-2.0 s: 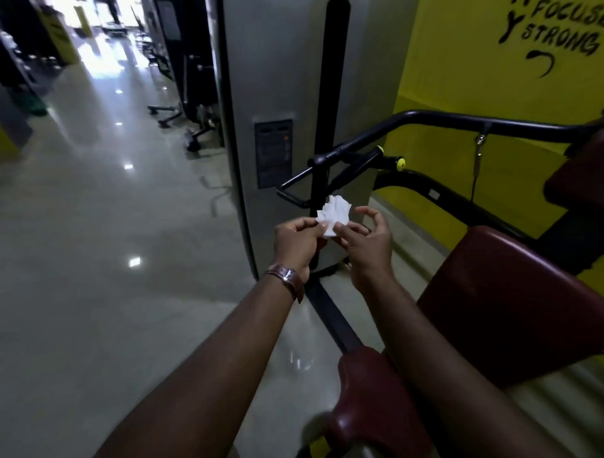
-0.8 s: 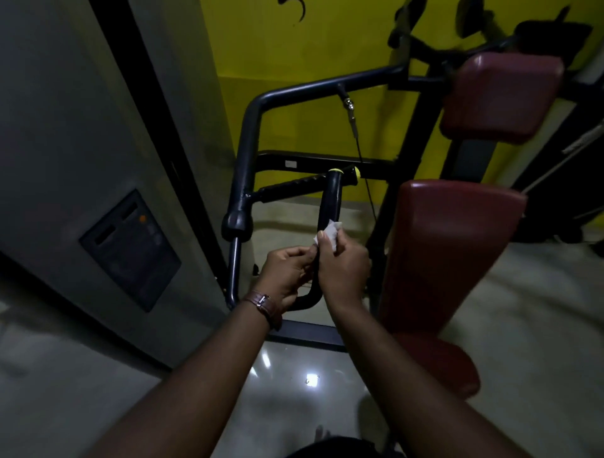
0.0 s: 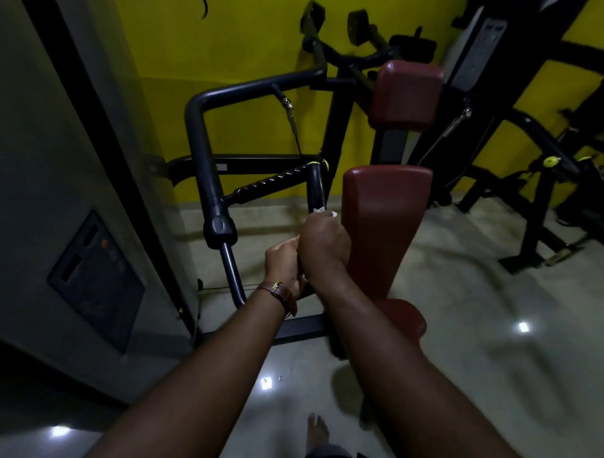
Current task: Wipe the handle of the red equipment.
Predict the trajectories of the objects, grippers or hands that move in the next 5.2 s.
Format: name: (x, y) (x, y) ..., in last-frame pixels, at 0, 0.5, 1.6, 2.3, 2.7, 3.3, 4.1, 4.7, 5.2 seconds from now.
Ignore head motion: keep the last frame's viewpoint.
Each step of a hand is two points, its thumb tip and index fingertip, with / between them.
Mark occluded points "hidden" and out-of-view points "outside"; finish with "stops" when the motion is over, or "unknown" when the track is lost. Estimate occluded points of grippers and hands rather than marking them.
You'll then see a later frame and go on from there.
crumpled white wipe: (324, 213) (313, 221) (319, 196) (306, 202) (316, 192) (305, 181) (307, 163) (314, 162) (307, 206)
left hand: (307, 244)/(308, 243) (308, 244)/(310, 242) (315, 236)/(320, 242) (317, 225)/(318, 237) (311, 244)/(319, 243) (314, 229)/(318, 235) (316, 230)/(318, 239) (302, 248)/(316, 242) (314, 233)/(317, 240)
right hand: (317, 217)/(329, 214) (322, 219)/(306, 230) (315, 191)/(321, 199) (324, 192)/(300, 199) (310, 197)/(320, 188) (322, 173)/(304, 179) (312, 161)/(302, 163) (310, 176)/(325, 162) (325, 192)/(304, 199)

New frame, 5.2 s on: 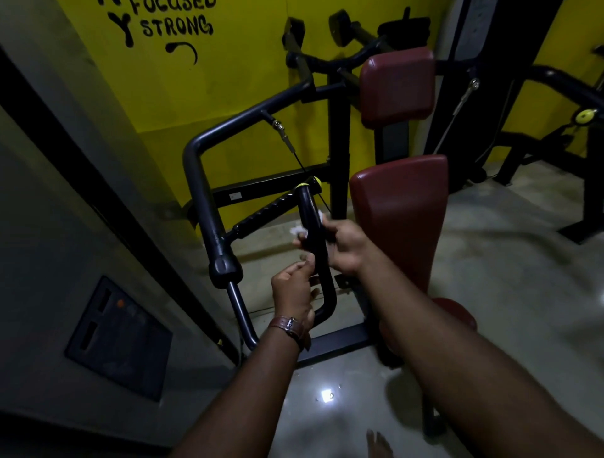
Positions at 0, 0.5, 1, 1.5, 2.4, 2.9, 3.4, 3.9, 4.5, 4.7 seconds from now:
crumpled white wipe: (302, 230) (305, 247) (315, 235) (319, 246) (226, 229) (237, 225) (266, 244) (258, 226) (249, 216) (236, 219)
left hand: (314, 258)/(319, 263) (315, 267)/(316, 265) (314, 275)/(316, 264) (312, 277)/(316, 267) (218, 234)/(221, 222) (234, 226)/(234, 222) (236, 227)/(235, 226) stops
right hand: (318, 212)/(298, 225) (323, 234)/(301, 245) (313, 257)/(327, 224) (314, 263)/(327, 235) (238, 235)/(244, 225) (251, 226)/(247, 216) (263, 246)/(262, 239) (263, 229)/(249, 221) (259, 221)/(259, 200) (247, 226)/(250, 214)

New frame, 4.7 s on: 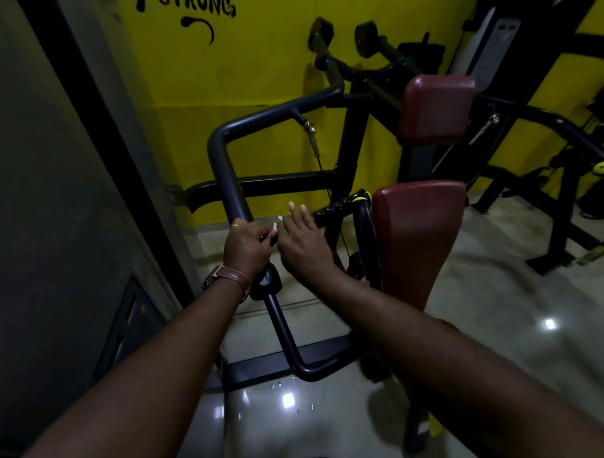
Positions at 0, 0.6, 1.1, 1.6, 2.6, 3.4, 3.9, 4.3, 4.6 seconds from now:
crumpled white wipe: (278, 225) (294, 223) (284, 228) (299, 224) (333, 216) (306, 220) (314, 208) (325, 205) (334, 202)
right hand: (292, 234)/(292, 221) (303, 232)/(298, 221) (309, 233)/(300, 219) (310, 234)/(302, 212) (330, 214)/(322, 217) (317, 242)/(322, 213) (318, 217)/(325, 211) (336, 195)/(337, 193) (335, 202)/(343, 205)

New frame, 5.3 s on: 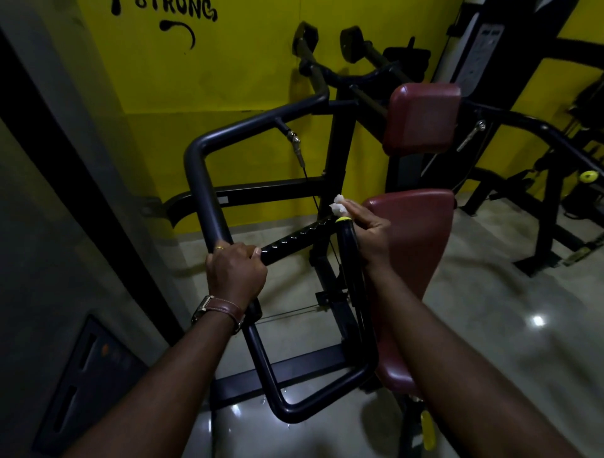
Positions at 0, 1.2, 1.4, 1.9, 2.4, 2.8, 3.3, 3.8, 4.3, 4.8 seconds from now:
crumpled white wipe: (339, 206) (363, 205) (347, 203) (334, 204) (310, 230) (295, 239) (319, 220) (287, 235) (283, 240) (279, 245)
right hand: (336, 216)/(337, 206) (355, 211)/(352, 209) (349, 210)/(349, 201) (336, 210)/(336, 202) (319, 230)/(319, 221) (292, 247)/(298, 237) (326, 211)/(328, 209) (291, 236)/(298, 242) (306, 229)/(314, 236) (279, 250)/(288, 238)

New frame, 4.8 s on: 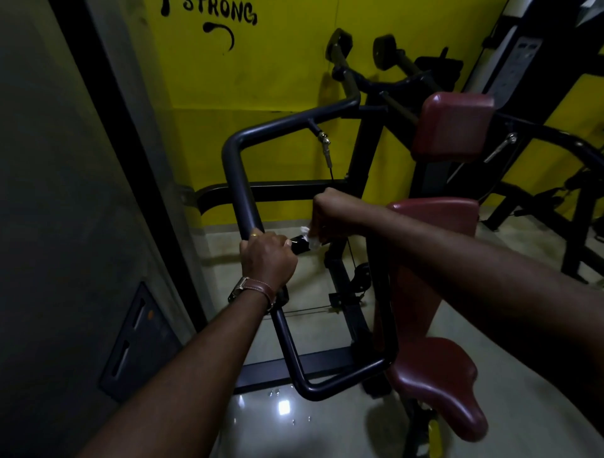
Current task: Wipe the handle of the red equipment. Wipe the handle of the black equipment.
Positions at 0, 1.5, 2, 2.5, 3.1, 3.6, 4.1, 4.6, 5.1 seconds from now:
crumpled white wipe: (309, 237) (352, 209) (310, 227) (358, 233) (306, 243) (303, 260) (308, 279) outside outside
left hand: (284, 241)/(282, 250) (285, 240)/(282, 248) (286, 240)/(283, 247) (285, 240)/(283, 248) (286, 243)/(285, 243) (281, 237)/(280, 243) (288, 256)/(290, 268) outside outside
right hand: (308, 241)/(317, 231) (355, 213)/(366, 206) (323, 241)/(314, 228) (347, 227)/(340, 222) (300, 240)/(302, 248) (304, 261)/(299, 257) (310, 293)/(305, 278) outside outside

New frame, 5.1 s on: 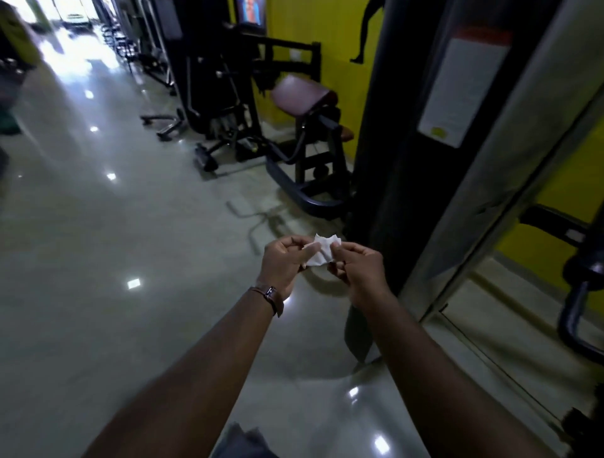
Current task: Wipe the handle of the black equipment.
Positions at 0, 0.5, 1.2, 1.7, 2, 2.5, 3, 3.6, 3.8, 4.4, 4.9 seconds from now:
crumpled white wipe: (323, 249) (231, 200) (224, 159) (231, 139) (235, 129) (253, 138) (253, 136) (248, 140) (249, 142) (249, 147) (250, 142)
left hand: (317, 248)/(313, 246) (226, 200)/(225, 197) (222, 157)/(222, 158) (228, 138)/(227, 139) (233, 130)/(232, 130) (241, 137)/(242, 138) (242, 139)/(243, 139) (245, 140)/(247, 141) stops
right hand: (331, 246)/(330, 248) (239, 194)/(242, 196) (227, 157)/(232, 157) (230, 136)/(235, 139) (234, 129)/(237, 129) (255, 137)/(256, 136) (254, 136)/(254, 137) (247, 139)/(249, 143) (249, 141)/(250, 142) (251, 144)/(247, 144) (250, 141)/(252, 143)

